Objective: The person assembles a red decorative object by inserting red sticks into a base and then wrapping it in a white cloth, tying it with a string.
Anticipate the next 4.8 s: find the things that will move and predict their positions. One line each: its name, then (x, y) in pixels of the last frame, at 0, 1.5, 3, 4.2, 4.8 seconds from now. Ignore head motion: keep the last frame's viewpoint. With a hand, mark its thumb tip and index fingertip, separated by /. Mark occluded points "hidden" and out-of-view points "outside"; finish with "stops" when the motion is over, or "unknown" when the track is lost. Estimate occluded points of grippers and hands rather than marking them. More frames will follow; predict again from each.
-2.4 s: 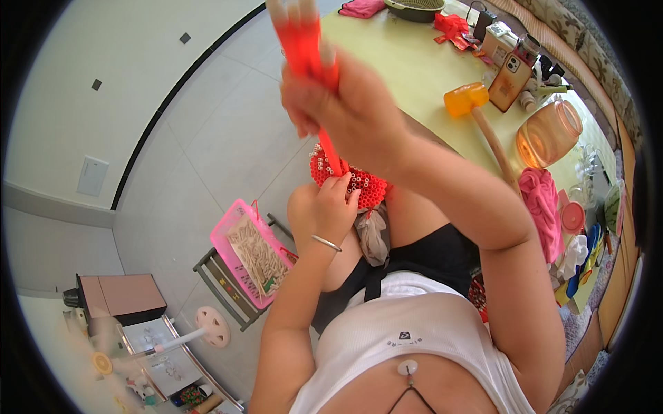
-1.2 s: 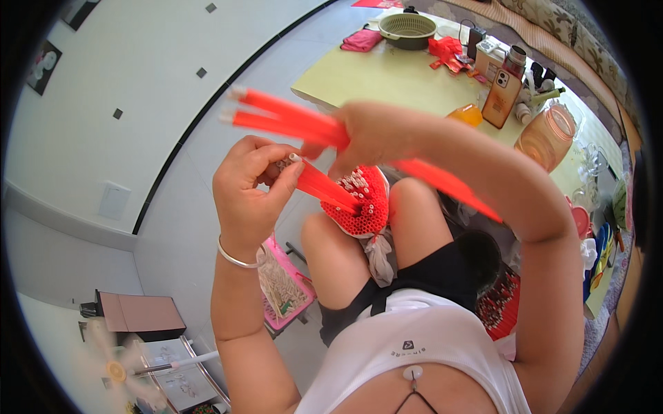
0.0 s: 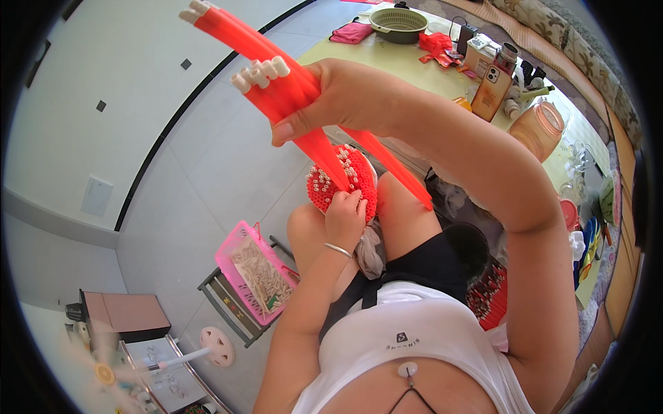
bunch of red white-tipped tubes: (316, 98) (587, 200) (479, 317) hidden hidden
left hand: (363, 200)/(359, 197) (303, 214)/(307, 211) (318, 213)/(320, 212) (340, 185)/(338, 160) (341, 188)/(341, 160)
right hand: (276, 140)/(280, 125) (595, 120)/(586, 115) (479, 315)/(481, 305) (428, 214)/(427, 202) (355, 189)/(356, 167)

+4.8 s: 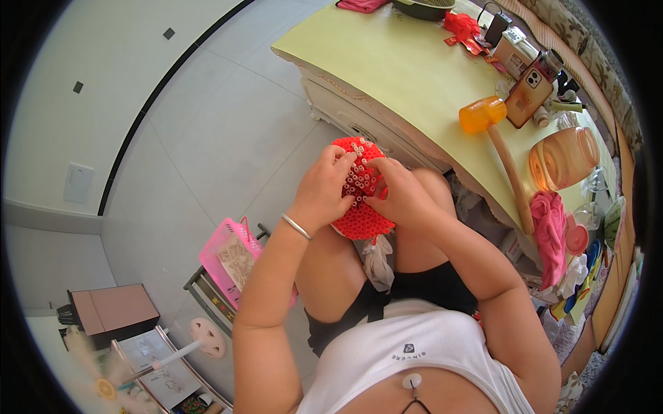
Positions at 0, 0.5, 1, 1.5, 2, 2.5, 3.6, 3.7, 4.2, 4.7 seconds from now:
large round bundle of red tubes: (363, 190) (361, 191) (360, 190) (362, 190) (361, 190) (359, 192) (366, 203) (367, 203) (358, 189) (354, 190)
bunch of red white-tipped tubes: hidden hidden hidden hidden hidden hidden (362, 177) (363, 181) (364, 197) (378, 192)
left hand: (350, 193)/(353, 158) (346, 197)/(344, 164) (352, 187)/(355, 165) (354, 184)/(363, 166) (356, 182)/(366, 168) (352, 182)/(357, 174) (358, 188)/(360, 161) (362, 192)/(365, 164) (364, 207)/(369, 180) (342, 210)/(329, 177)
right hand: (370, 197)/(371, 169) (366, 188)/(367, 173) (367, 185)/(365, 174) (375, 190)/(372, 176) (370, 187)/(367, 175) (366, 188)/(366, 176) (373, 199)/(361, 155) (371, 206)/(364, 160) (366, 207)/(359, 181) (353, 194)/(363, 190)

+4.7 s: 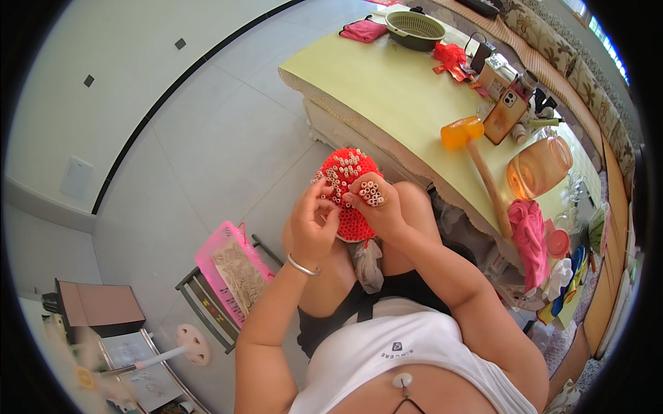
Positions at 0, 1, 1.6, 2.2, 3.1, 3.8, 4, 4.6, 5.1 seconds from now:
bunch of red white-tipped tubes: (368, 195) (384, 172) (509, 115) (508, 212) (535, 211) (542, 280) (489, 301) (466, 322) (455, 331)
left hand: (336, 210)/(326, 181) (304, 228)/(296, 201) (335, 238)/(327, 212) (401, 306)/(415, 285) (391, 275)/(398, 268) (367, 227)/(376, 228) (365, 233)/(371, 230) (354, 241)/(358, 237) (366, 257)/(369, 250)
right hand: (346, 196)/(355, 193) (365, 158)/(375, 156) unknown

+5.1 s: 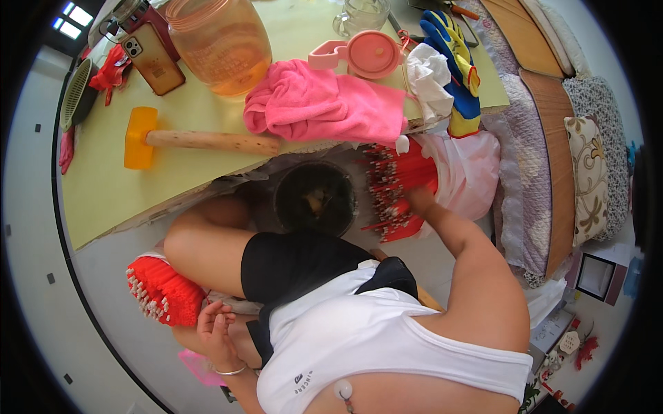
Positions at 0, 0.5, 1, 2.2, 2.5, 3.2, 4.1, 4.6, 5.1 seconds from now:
large round bundle of red tubes: (165, 290) (165, 290) (165, 290) (185, 275) (182, 277) (167, 292) (176, 282) stops
bunch of red white-tipped tubes: hidden hidden hidden (144, 270) (140, 275) (119, 302) (140, 306) (140, 305) (144, 295)
pale pink plastic bag: (464, 174) (468, 176) (449, 178) hidden hidden hidden hidden hidden hidden
left hand: (218, 313)/(217, 303) (235, 308)/(231, 298) (239, 314)/(234, 303) (150, 275)/(142, 270) (145, 278)/(136, 275) (130, 294)/(115, 291) (152, 328)/(131, 329) (142, 323)/(127, 323) (145, 303)/(134, 305)
right hand: (409, 206)/(407, 198) (443, 180)/(443, 180) (415, 182)/(416, 178) (148, 271)/(141, 269) (146, 276)/(138, 274) (126, 308)/(106, 303) (153, 305)/(143, 303) (156, 303)/(142, 302) (156, 295)/(134, 298)

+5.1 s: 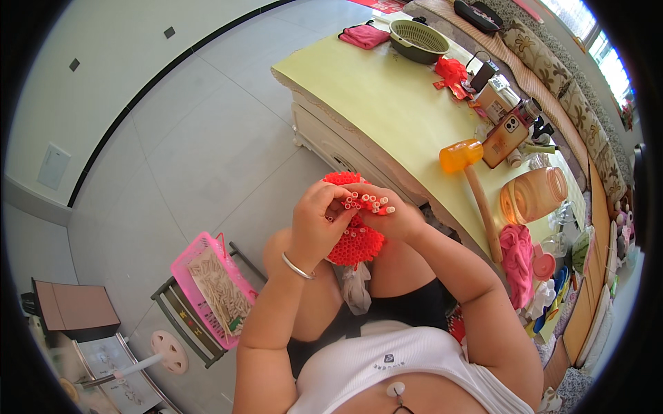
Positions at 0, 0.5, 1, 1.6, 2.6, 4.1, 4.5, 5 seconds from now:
bunch of red white-tipped tubes: (365, 206) (364, 208) (357, 191) (373, 152) (562, 178) (474, 320) (488, 325) (459, 325)
left hand: (352, 208)/(348, 196) (346, 206)/(343, 196) (343, 193)/(343, 179) (335, 228)/(330, 194) (301, 194)/(353, 173) (364, 231)/(375, 224) (364, 231)/(375, 225) unknown
right hand: (361, 217)/(343, 190) (364, 216)/(340, 188) (349, 200)/(335, 180) (351, 144)/(343, 136) unknown

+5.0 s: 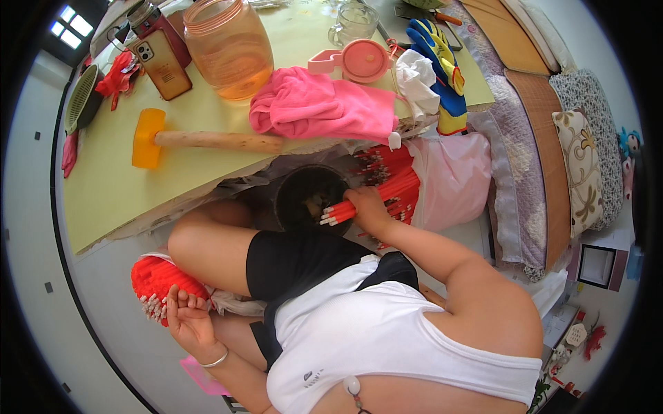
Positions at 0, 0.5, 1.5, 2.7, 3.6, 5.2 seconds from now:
large round bundle of red tubes: (168, 288) (168, 288) (175, 281) (182, 280) (167, 307) (166, 299)
bunch of red white-tipped tubes: (373, 197) (396, 205) hidden hidden hidden hidden
bunch of red white-tipped tubes: hidden hidden hidden (154, 282) (131, 310) (147, 308)
right hand: (353, 210)/(347, 200) (400, 197)/(397, 194) (244, 226)/(241, 218) (157, 280)/(153, 281) (131, 310)/(120, 307) (155, 298)/(144, 294)

